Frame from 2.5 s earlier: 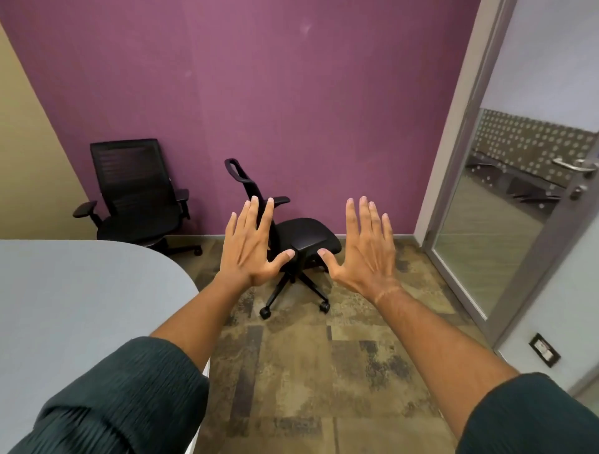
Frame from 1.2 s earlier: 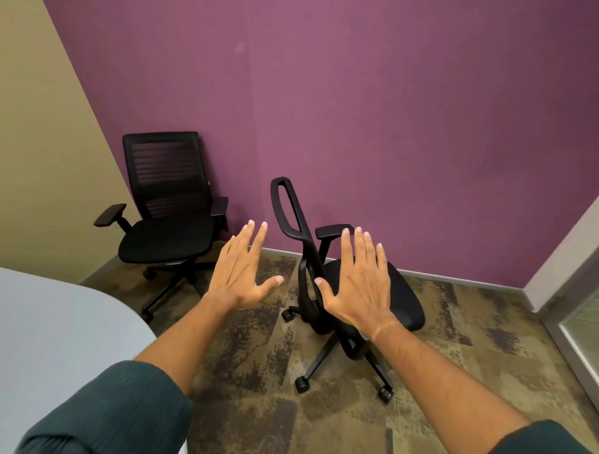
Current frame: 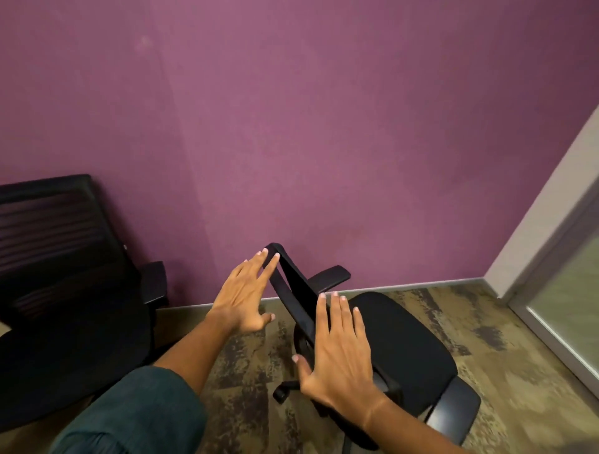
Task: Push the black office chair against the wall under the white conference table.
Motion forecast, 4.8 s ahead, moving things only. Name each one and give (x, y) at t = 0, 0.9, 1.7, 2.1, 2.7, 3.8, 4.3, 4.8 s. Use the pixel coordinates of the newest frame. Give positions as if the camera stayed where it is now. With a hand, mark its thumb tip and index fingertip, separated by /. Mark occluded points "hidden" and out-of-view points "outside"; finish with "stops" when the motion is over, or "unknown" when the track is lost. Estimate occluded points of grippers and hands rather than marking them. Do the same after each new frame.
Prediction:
black office chair with open-frame backrest: (370, 351) (348, 347) (363, 353) (351, 351) (337, 382) outside outside outside
left hand: (278, 317)/(277, 252) (269, 281)/(302, 245) (272, 280)/(300, 268) (261, 277)/(280, 275) (237, 271)/(262, 278) (277, 285)/(303, 307) (297, 303)/(318, 329) (325, 309)/(341, 337)
right hand: (294, 363)/(325, 298) (276, 301)/(327, 271) (286, 302)/(306, 312) (266, 316)/(278, 319) (222, 316)/(232, 325) (234, 324)/(238, 338) (251, 339)/(243, 352) (275, 334)/(261, 340)

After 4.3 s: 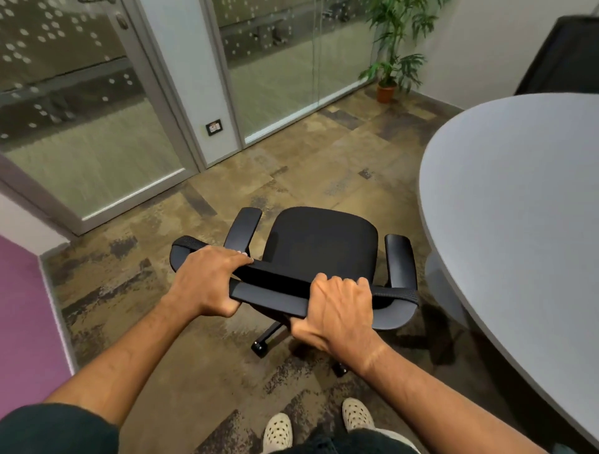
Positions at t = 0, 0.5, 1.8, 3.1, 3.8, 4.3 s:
black office chair with open-frame backrest: (304, 276) (285, 261) (367, 269) (384, 257) (449, 302) (473, 308)
left hand: (231, 299)/(249, 266) (223, 269)/(246, 243) (297, 256)/(326, 239) (360, 257)/(380, 243) (426, 285)/(453, 266) (453, 291)/(471, 271)
right hand: (303, 318)/(324, 306) (282, 298)/(301, 298) (331, 299)/(365, 312) (392, 305)/(421, 322) (467, 344)/(502, 363) (497, 352)/(536, 376)

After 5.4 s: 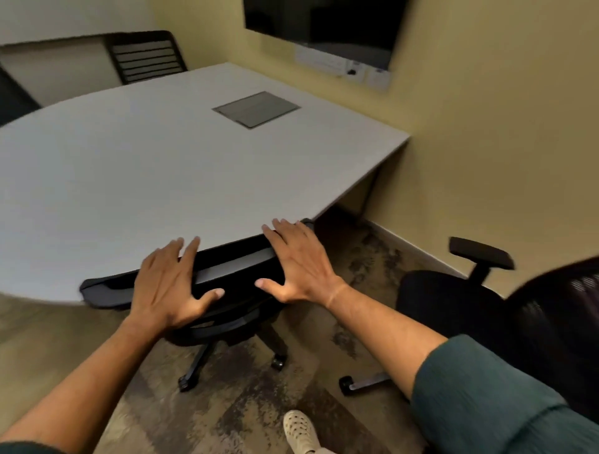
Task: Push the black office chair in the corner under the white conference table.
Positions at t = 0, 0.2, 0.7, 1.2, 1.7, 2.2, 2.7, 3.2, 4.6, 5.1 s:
black office chair with slatted mesh backrest: (505, 323) (505, 323) (505, 323) (505, 323) (505, 323) (505, 323) (505, 323) (505, 323) outside outside
left hand: (223, 286)/(193, 241) (264, 283)/(238, 234) (390, 282)/(384, 219) (535, 272)/(530, 219) outside outside outside outside outside outside
right hand: (258, 281)/(272, 231) (296, 283)/(316, 232) (422, 280)/(467, 239) (559, 285)/outside outside outside outside outside outside outside

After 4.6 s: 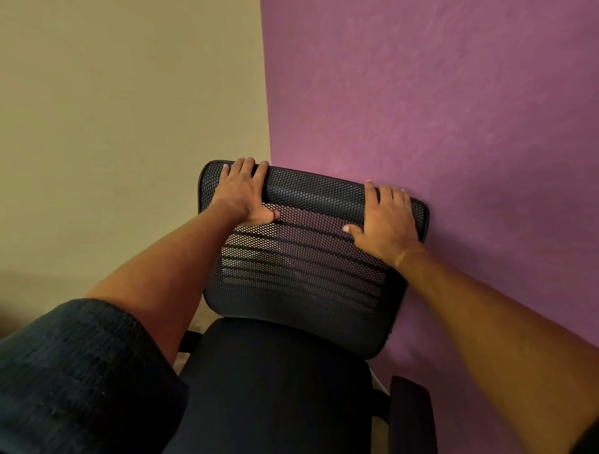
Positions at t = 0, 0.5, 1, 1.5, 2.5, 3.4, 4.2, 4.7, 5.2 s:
black office chair with slatted mesh backrest: (295, 323) (275, 324) (244, 333) (209, 351) (210, 414) (230, 430) (254, 444) (255, 452) outside
left hand: (280, 214)/(265, 161) (237, 217)/(216, 163) (125, 236)/(92, 198) outside outside unknown
right hand: (345, 225)/(372, 181) (305, 211)/(322, 166) (217, 208)/(215, 159) (108, 257)/(69, 204) outside unknown

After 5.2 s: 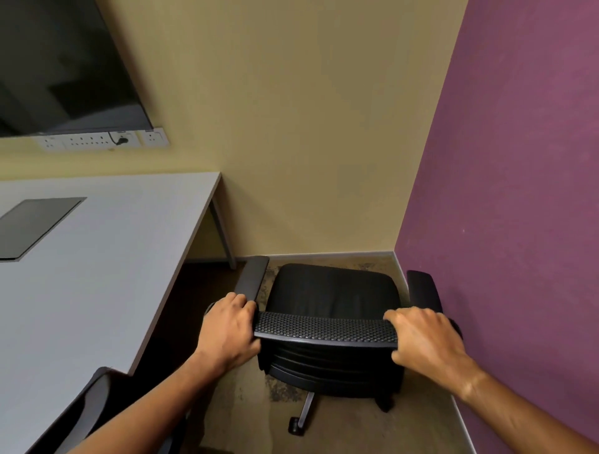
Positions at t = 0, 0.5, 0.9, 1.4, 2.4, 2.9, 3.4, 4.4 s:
black office chair with slatted mesh backrest: (329, 337) (323, 312) (303, 287) (267, 253) (258, 214) (248, 203) (229, 196) (219, 189)
left hand: (261, 332)/(250, 323) (268, 335)/(256, 328) (264, 321)/(252, 313) (243, 290)/(231, 282) (242, 234)/(230, 233) (233, 217)/(223, 219) (222, 209)/(212, 209) (210, 206)/(197, 207)
right hand: (397, 340)/(383, 319) (391, 296)/(380, 284) (360, 262)/(351, 252) (316, 224)/(310, 221) (274, 187)/(266, 185) (253, 177)/(249, 176) (234, 174)/(224, 170) (220, 170)/(213, 167)

